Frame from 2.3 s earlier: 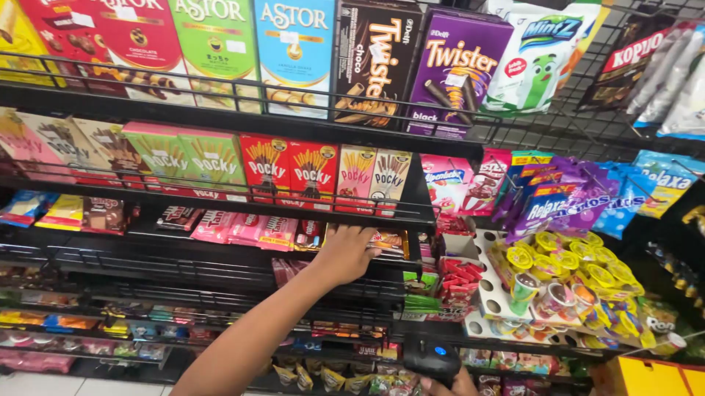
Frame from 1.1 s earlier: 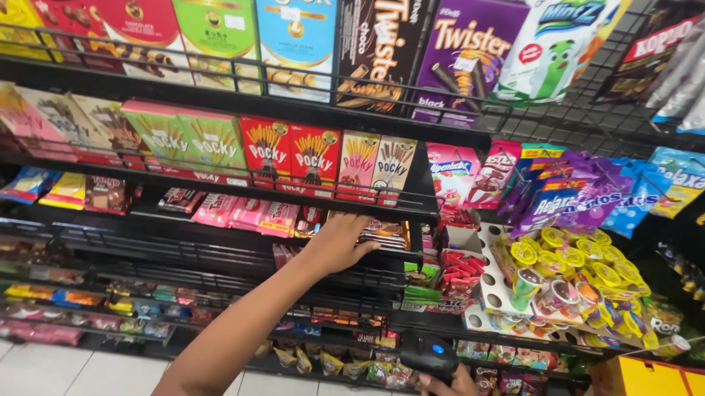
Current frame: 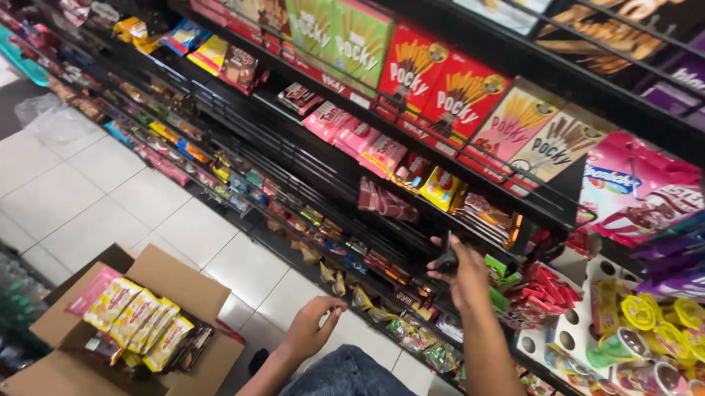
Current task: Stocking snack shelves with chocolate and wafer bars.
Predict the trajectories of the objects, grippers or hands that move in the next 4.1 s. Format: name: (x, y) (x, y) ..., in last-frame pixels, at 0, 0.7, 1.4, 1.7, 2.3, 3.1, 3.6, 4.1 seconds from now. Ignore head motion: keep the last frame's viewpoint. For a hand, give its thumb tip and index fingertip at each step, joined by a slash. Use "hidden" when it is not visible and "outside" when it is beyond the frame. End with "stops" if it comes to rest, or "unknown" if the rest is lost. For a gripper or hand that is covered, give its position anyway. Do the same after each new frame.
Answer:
left hand: (339, 311)/(342, 306) (302, 329)/(305, 324) (140, 384)/(146, 383) (119, 369)/(124, 367) (90, 352)/(99, 353) (116, 373)/(118, 378) (150, 363)/(153, 369) (150, 356)/(140, 361)
right hand: (457, 238)/(444, 239) (408, 299)/(427, 283) (308, 306)/(306, 302) (296, 319)/(294, 317) (276, 313)/(276, 311) (278, 312)/(279, 310) (322, 337)/(320, 338) (335, 340)/(333, 340)

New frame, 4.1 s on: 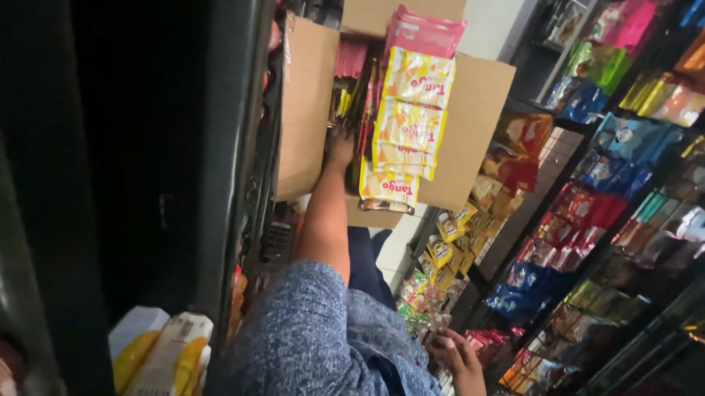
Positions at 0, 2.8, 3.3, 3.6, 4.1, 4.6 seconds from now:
brown and orange Time Break wafer bar: hidden hidden hidden hidden (326, 126) (359, 103)
brown and orange Time Break wafer bar: hidden hidden hidden hidden (330, 131) (378, 118)
left hand: (353, 128)/(346, 119) (332, 153)/(327, 145) (326, 154)/(320, 147) (326, 161)/(325, 164) (326, 131)/(311, 130) (353, 110)/(346, 107)

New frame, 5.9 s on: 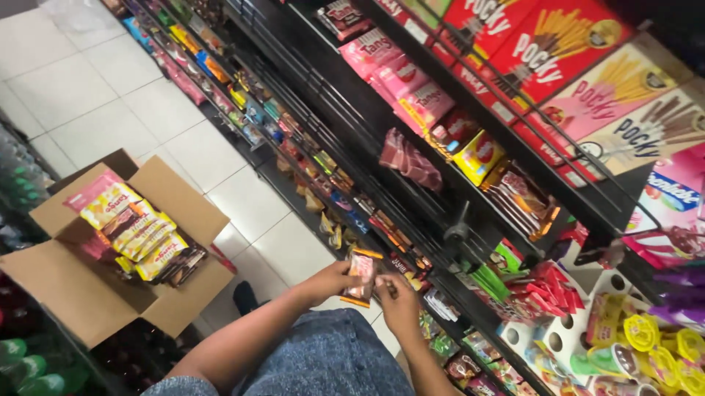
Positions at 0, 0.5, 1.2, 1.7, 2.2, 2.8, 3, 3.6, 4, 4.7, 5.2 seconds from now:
black barcode scanner: (459, 236) (459, 236) (459, 236) (459, 236) (459, 236) (459, 236) (459, 236) (459, 236) (458, 225) (436, 242) (339, 261)
red plaid cloth: (409, 161) (409, 161) (345, 244) (333, 273) (397, 268) (322, 200) (371, 145) (398, 145) stops
brown and orange Time Break wafer bar: (360, 276) (339, 261) (291, 242) (316, 260) (354, 245) (301, 212) (286, 205) (296, 210) (341, 210) (351, 214) (331, 200)
left hand: (365, 278)/(369, 272) (345, 260)/(353, 258) (293, 214)/(316, 236) (321, 218)/(357, 261) (354, 235)/(366, 240) (293, 185)/(334, 202) (279, 176)/(319, 199) (303, 183)/(326, 206) (352, 195)/(356, 201) (345, 187)/(370, 204) (334, 179)/(351, 197)
right hand: (376, 281)/(377, 280) (385, 196)/(397, 178) (352, 257)/(368, 249) (340, 291)/(349, 279) (401, 280)/(405, 255) (325, 225)/(328, 203) (384, 166)/(385, 138) (419, 247)/(420, 249) (478, 233)/(471, 231) (411, 290)/(443, 257) (344, 301)/(357, 267)

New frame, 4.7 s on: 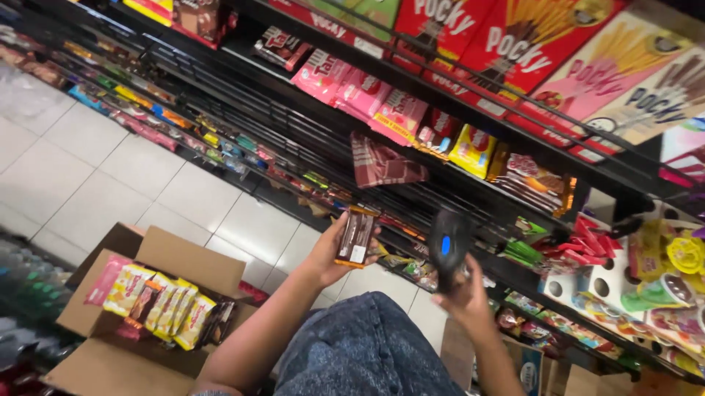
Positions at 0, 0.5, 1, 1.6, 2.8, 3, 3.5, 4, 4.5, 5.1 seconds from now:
black barcode scanner: (448, 246) (362, 296) (392, 276) (479, 226) (475, 207) stops
brown and orange Time Break wafer bar: (356, 238) (335, 230) (344, 229) (354, 231) (470, 254) (490, 240) (539, 167) (547, 157) (548, 161) (537, 182)
left hand: (343, 213)/(373, 222) (330, 208)/(351, 219) (339, 206)/(360, 217) (345, 223)/(353, 212) (456, 289)/(490, 238) (479, 271)/(519, 226) (525, 195)/(553, 151) (530, 172)/(548, 145) (538, 179)/(544, 142) (457, 215)/(466, 203)
right hand: (436, 297)/(460, 254) (374, 325)/(377, 287) (391, 310)/(403, 279) (466, 225)/(473, 211) (504, 277)/(513, 260) (532, 272)/(543, 251) (553, 285)/(547, 267) (540, 283)/(533, 267) (540, 286)/(532, 271) (505, 289)/(498, 286)

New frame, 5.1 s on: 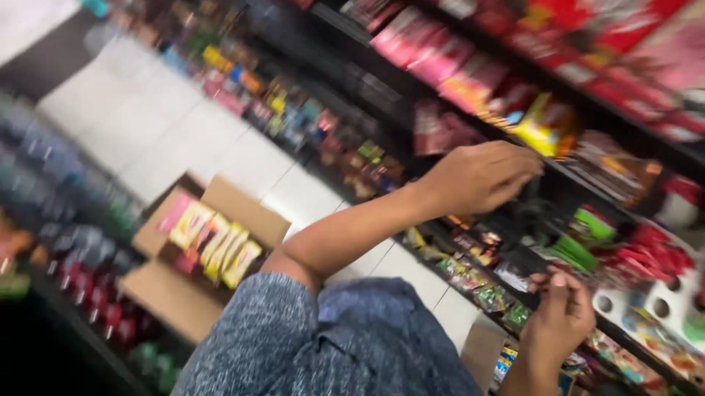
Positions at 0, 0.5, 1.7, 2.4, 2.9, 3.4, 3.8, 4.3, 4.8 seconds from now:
red plaid cloth: (441, 130) (441, 130) (441, 130) (441, 130) (441, 130) (441, 130) (381, 267) (373, 256) (425, 232)
brown and orange Time Break wafer bar: (189, 250) (189, 250) (172, 248) (204, 243) (307, 253) (344, 247) (358, 287) (363, 266) (368, 247)
left hand: (525, 184)/(538, 171) (372, 239)/(373, 233) (172, 261)/(170, 267) (215, 244)/(215, 242) (318, 265)/(322, 249) (351, 257)/(355, 234) (358, 247)/(378, 249) (349, 231)/(380, 247) (368, 234)/(376, 239)
right hand: (558, 277)/(551, 274) (405, 246)/(400, 243) (277, 272)/(277, 271) (274, 264)/(278, 253) (377, 221)/(381, 211) (411, 197)/(423, 171) (394, 262)/(404, 252) (377, 272)/(377, 253) (423, 245)/(424, 233)

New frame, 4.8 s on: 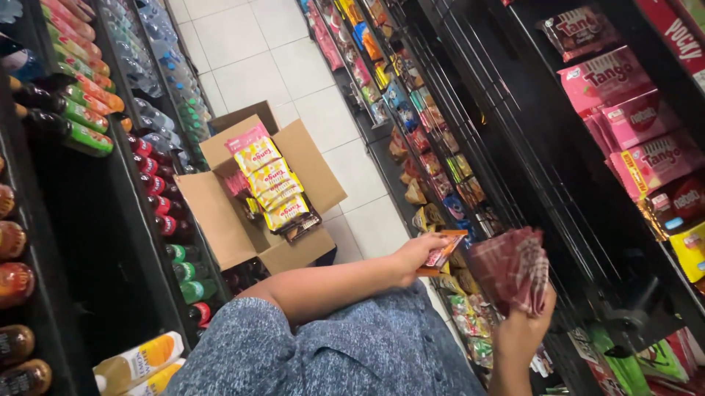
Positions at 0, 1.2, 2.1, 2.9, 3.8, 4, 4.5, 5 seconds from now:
black barcode scanner: (628, 316) (628, 316) (628, 316) (634, 319) (468, 311) (469, 311) (480, 315) (480, 312)
red plaid cloth: (512, 270) (566, 203) (592, 202) stops
brown and orange Time Break wafer bar: (442, 252) (442, 249) (437, 257) (455, 267) (453, 254) (454, 256) (458, 258) (454, 253)
left hand: (445, 239)/(450, 247) (452, 222)/(465, 249) (443, 232)/(460, 254) (464, 241)/(478, 263) (464, 234)/(473, 254) (467, 239)/(472, 260) stops
right hand: (517, 286)/(522, 274) (582, 234)/(585, 209) (572, 342)/(562, 333) (586, 326)/(643, 331) (443, 338)/(466, 312) (444, 339)/(464, 313) (452, 341)/(469, 317) (453, 339)/(469, 315)

